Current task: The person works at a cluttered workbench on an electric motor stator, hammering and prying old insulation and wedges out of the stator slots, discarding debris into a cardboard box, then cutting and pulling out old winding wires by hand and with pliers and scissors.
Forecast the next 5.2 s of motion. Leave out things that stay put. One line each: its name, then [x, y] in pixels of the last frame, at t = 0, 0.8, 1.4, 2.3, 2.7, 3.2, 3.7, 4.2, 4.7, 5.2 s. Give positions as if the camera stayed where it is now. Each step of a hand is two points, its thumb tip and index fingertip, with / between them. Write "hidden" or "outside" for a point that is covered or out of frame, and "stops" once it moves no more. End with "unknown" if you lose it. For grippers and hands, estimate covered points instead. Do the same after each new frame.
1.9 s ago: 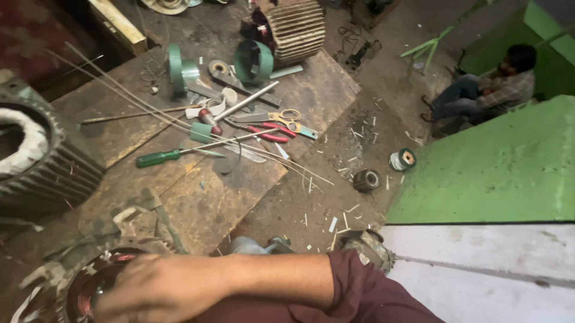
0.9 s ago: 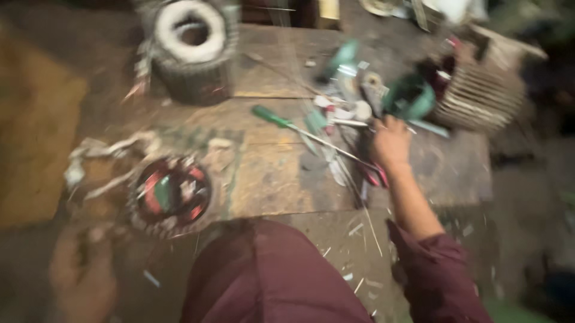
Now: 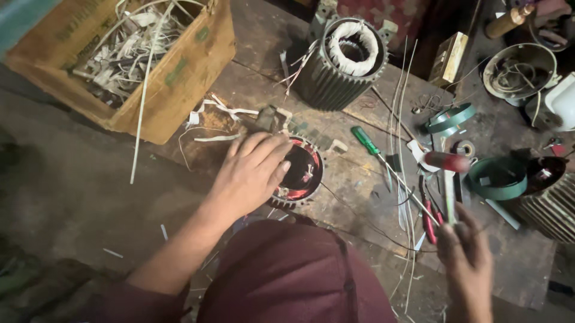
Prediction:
red-tipped mallet with metal handle: [448, 188] [317, 172] [347, 213] [348, 180] [388, 157] [333, 199] [363, 161] [332, 177] [384, 210] [391, 211]
left hand: [289, 163]/[291, 140] [282, 184]/[279, 133] [274, 182]/[275, 133] [278, 182]/[281, 140] [277, 178]/[281, 137] [287, 183]/[281, 132] [284, 181]/[283, 135] [283, 181]/[281, 136] [281, 180]/[283, 137] [273, 156]/[284, 141]
right hand: [450, 230]/[462, 210] [388, 222]/[353, 184] [386, 218]/[351, 202] [399, 252]/[397, 227] [405, 254]/[403, 205] [394, 237]/[352, 202] [408, 231]/[392, 199] [384, 262]/[371, 212] [392, 285]/[407, 251] [372, 276]/[385, 256]

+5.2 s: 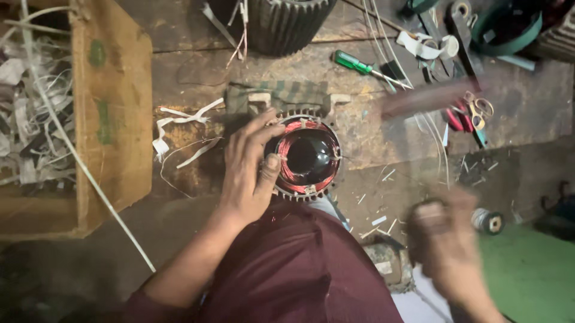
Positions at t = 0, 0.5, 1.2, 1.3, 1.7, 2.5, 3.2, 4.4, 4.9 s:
red-tipped mallet with metal handle: [436, 144] [331, 190] [364, 195] [437, 169] [351, 209] [335, 149] [448, 131] [448, 82] [448, 82]
motor stator with bare copper windings: [305, 156] [300, 158] [300, 160] [303, 159] [306, 159] [305, 160] [317, 165] [291, 147] [302, 144]
left hand: [279, 156]/[278, 126] [278, 144]/[276, 131] [277, 148]/[275, 133] [278, 149]/[276, 133] [274, 151]/[278, 134] [275, 150]/[278, 129] [336, 135]/[337, 67] [232, 116]/[229, 100] [232, 120]/[229, 91]
right hand: [436, 214]/[438, 184] [377, 245]/[367, 211] [403, 248]/[400, 218] [400, 239]/[399, 206] [382, 261]/[378, 229] [372, 214]/[370, 181] [443, 177]/[460, 153] [366, 141]/[362, 119] [343, 127]/[318, 103]

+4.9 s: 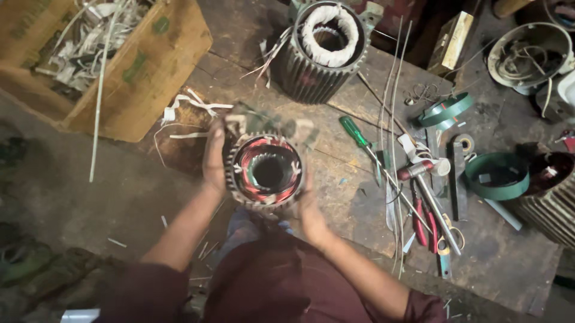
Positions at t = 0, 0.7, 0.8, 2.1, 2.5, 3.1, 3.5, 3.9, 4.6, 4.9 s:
motor stator with bare copper windings: [267, 171] [288, 148] stops
left hand: [219, 119]/[234, 101] [258, 219]/[242, 195] [257, 215]/[247, 193] [238, 187]/[235, 177] [262, 190]/[273, 182] [251, 176]/[271, 162] [262, 162]/[284, 157] [345, 121]/[339, 125] [353, 135]/[355, 123] [354, 137]/[356, 128]
right hand: [308, 177]/[306, 153] [355, 120]/[350, 109] [364, 137]/[363, 126] [268, 195]/[271, 191] [270, 203]/[279, 189] [292, 214]/[288, 214] outside [313, 200]/[323, 179] [368, 150]/[371, 140] [431, 159]/[412, 172]

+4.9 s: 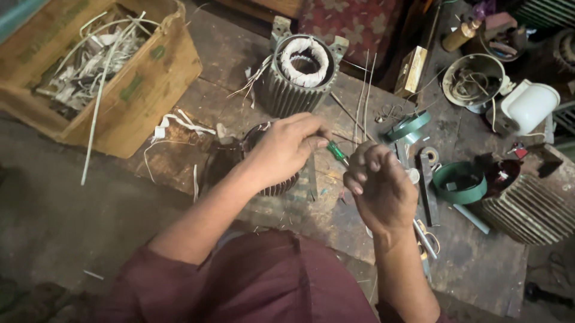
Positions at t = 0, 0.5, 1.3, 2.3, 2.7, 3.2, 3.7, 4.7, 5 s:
left hand: [324, 140]/[325, 133] [320, 149]/[328, 144] [304, 137]/[307, 133] [270, 213]/[276, 205] [287, 107]/[269, 111] [227, 157]/[234, 141] [253, 194]/[261, 183] [290, 187]/[287, 178] [249, 213]/[247, 203]
right hand: [386, 154]/[373, 167] [328, 146]/[329, 138] [314, 142]/[319, 131] [407, 246]/[396, 243] [326, 249]/[330, 244] [275, 224]/[271, 194] [333, 163]/[333, 147] [293, 189]/[296, 180] [350, 224]/[354, 218]

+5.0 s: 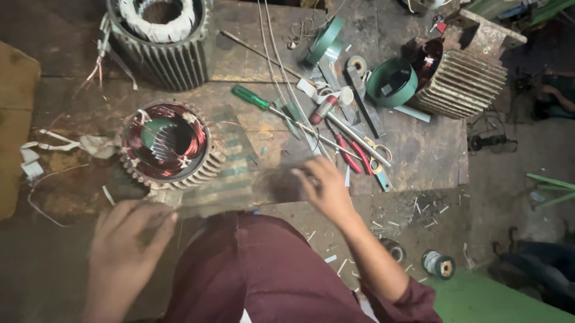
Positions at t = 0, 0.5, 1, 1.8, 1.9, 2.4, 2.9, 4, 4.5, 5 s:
short thin white insulation sleeve: hidden hidden hidden hidden hidden hidden [243, 264] [266, 280] [227, 269] [225, 279]
left hand: [176, 217]/[167, 207] [172, 210]/[162, 209] [144, 219]/[132, 209] outside outside outside [119, 211]/[137, 189] [135, 280]/[143, 269] [143, 279]/[152, 268] [137, 281]/[148, 272]
right hand: [295, 173]/[297, 165] [312, 163]/[320, 153] [290, 173]/[291, 165] [281, 153]/[289, 146] [280, 163]/[288, 158] [266, 191]/[268, 181] [226, 258]/[225, 256] [240, 273]/[238, 267] [208, 271]/[222, 256] [207, 278]/[222, 263]

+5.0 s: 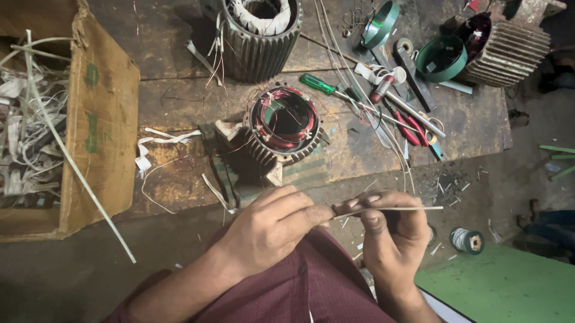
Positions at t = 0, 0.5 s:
short thin white insulation sleeve: [391, 209] [377, 204]
left hand: [309, 223]/[326, 211] [300, 190]/[314, 180]
right hand: [368, 214]/[375, 203] [357, 204]/[365, 198]

